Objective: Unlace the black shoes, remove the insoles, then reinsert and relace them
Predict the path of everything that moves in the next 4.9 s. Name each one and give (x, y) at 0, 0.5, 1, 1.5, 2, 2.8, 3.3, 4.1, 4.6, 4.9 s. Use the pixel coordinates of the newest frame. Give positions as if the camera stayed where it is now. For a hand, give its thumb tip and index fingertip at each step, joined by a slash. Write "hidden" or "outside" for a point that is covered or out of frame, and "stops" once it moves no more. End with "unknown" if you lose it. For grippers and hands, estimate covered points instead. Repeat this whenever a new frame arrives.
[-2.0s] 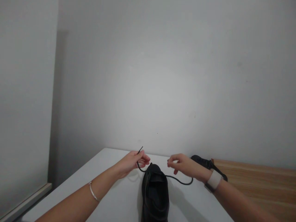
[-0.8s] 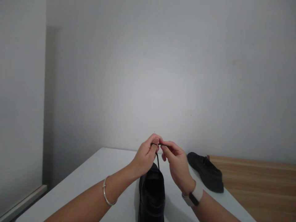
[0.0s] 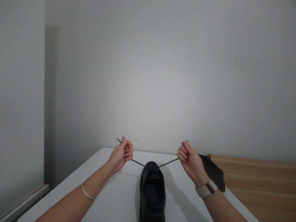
black shoelace: (152, 168) (152, 171) (152, 171) (152, 171) (152, 171) (152, 171) (153, 172) (156, 164) (152, 171) (153, 173)
right hand: (184, 142)/(183, 146) (172, 165)/(171, 166) (163, 172)/(162, 174) (163, 174)/(162, 176) (164, 175)/(162, 177) (163, 176)/(162, 177) (162, 173)/(156, 171) (157, 155)/(156, 158) (165, 155)/(167, 158) (161, 171)/(166, 181)

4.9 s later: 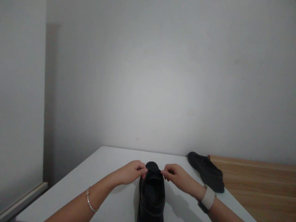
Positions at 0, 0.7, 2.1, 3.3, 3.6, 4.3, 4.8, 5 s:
left hand: (148, 172)/(144, 181) (148, 168)/(144, 176) (137, 156)/(141, 148) (145, 175)/(144, 177) (146, 176)/(146, 178) (145, 175)/(154, 173) (150, 175)/(154, 180) (149, 178)/(154, 180)
right hand: (161, 172)/(166, 181) (166, 177)/(172, 180) (173, 159)/(172, 156) (166, 174)/(166, 176) (166, 174)/(168, 177) (167, 177)/(168, 179) (164, 175)/(165, 177) (164, 176)/(163, 177)

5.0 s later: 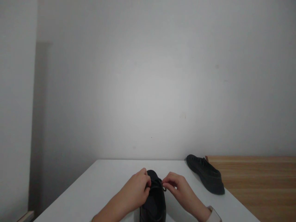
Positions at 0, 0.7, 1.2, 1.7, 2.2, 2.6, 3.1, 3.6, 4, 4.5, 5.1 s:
black shoe: (154, 200) (154, 200) (154, 200) (156, 198) (149, 199) (149, 204) stops
black shoelace: (156, 182) (157, 174) (155, 170) (155, 169) (151, 168) (152, 174) (151, 177) (154, 175) (155, 176) (155, 176) (156, 178)
left hand: (147, 188)/(152, 191) (151, 163)/(151, 166) (156, 163)/(155, 169) (154, 161)/(153, 163) (152, 165)/(150, 168) (149, 174)/(152, 177) (144, 177)/(144, 179) (154, 167)/(153, 168) (157, 171)/(159, 175) (155, 174)/(155, 177) (150, 180)/(154, 181)
right hand: (162, 184)/(161, 185) (156, 165)/(156, 166) (153, 161)/(153, 161) (153, 165)/(153, 161) (156, 164)/(155, 167) (156, 168)/(152, 170) (159, 170)/(160, 173) (158, 170)/(158, 173) (157, 169)/(158, 171) (162, 170)/(162, 167) (154, 173)/(149, 174)

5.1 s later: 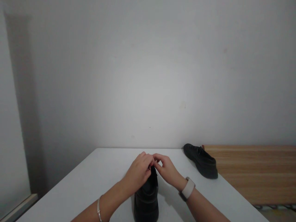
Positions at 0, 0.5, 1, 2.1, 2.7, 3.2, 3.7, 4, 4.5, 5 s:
black shoe: (147, 190) (147, 190) (147, 190) (163, 173) (186, 160) stops
black shoelace: (153, 165) (153, 165) (151, 164) (185, 148) (185, 148) (185, 148) hidden hidden hidden hidden
left hand: (147, 167)/(152, 168) (148, 165)/(152, 168) (147, 165)/(149, 169) (134, 160)/(133, 159) (134, 166)/(135, 164) (139, 164)/(142, 153) (140, 165)/(141, 166) (139, 165)/(140, 161) (138, 164)/(139, 165) (140, 167)/(140, 168)
right hand: (152, 161)/(147, 161) (149, 162)/(147, 163) (151, 164)/(150, 165) (173, 180)/(173, 179) (193, 164)/(189, 158) (147, 160)/(144, 151) (144, 168)/(138, 162) (145, 169)/(138, 163) (146, 171)/(137, 165) (144, 171)/(138, 168)

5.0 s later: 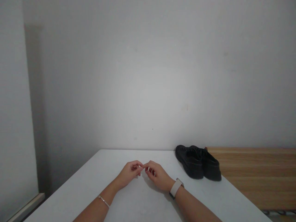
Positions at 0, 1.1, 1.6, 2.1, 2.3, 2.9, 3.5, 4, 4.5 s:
left hand: (144, 167)/(144, 168) (142, 170)/(142, 173) (141, 168)/(142, 169) (139, 166)/(139, 166) (138, 166)/(138, 167) (138, 168)/(137, 168) (138, 168)/(137, 167) (138, 167)/(137, 167) (137, 165)/(137, 166)
right hand: (148, 171)/(142, 168) (148, 172)/(141, 171) (147, 172)/(141, 169) (149, 174)/(138, 167) (149, 176)/(137, 168) (149, 177)/(137, 169) (149, 177)/(137, 169) (149, 176)/(137, 168) (159, 161)/(151, 154)

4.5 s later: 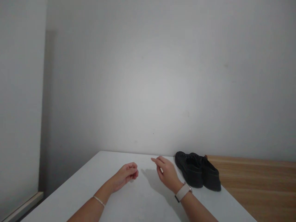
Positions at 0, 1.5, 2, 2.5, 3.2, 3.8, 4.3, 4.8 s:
black shoe: (189, 169) (142, 184) (144, 184) stops
left hand: (137, 169)/(137, 170) (145, 166)/(147, 164) (148, 167)/(148, 167) (148, 168)/(148, 167) (147, 167)/(147, 167) (148, 166)/(148, 166) (148, 166)/(147, 167) (141, 159)/(146, 162)
right hand: (159, 166)/(152, 159) (140, 184)/(141, 183) (155, 160)/(154, 162) (153, 174)/(152, 166) (151, 173)/(151, 171) (154, 162)/(154, 164) (161, 159)/(160, 163) (158, 159)/(157, 163)

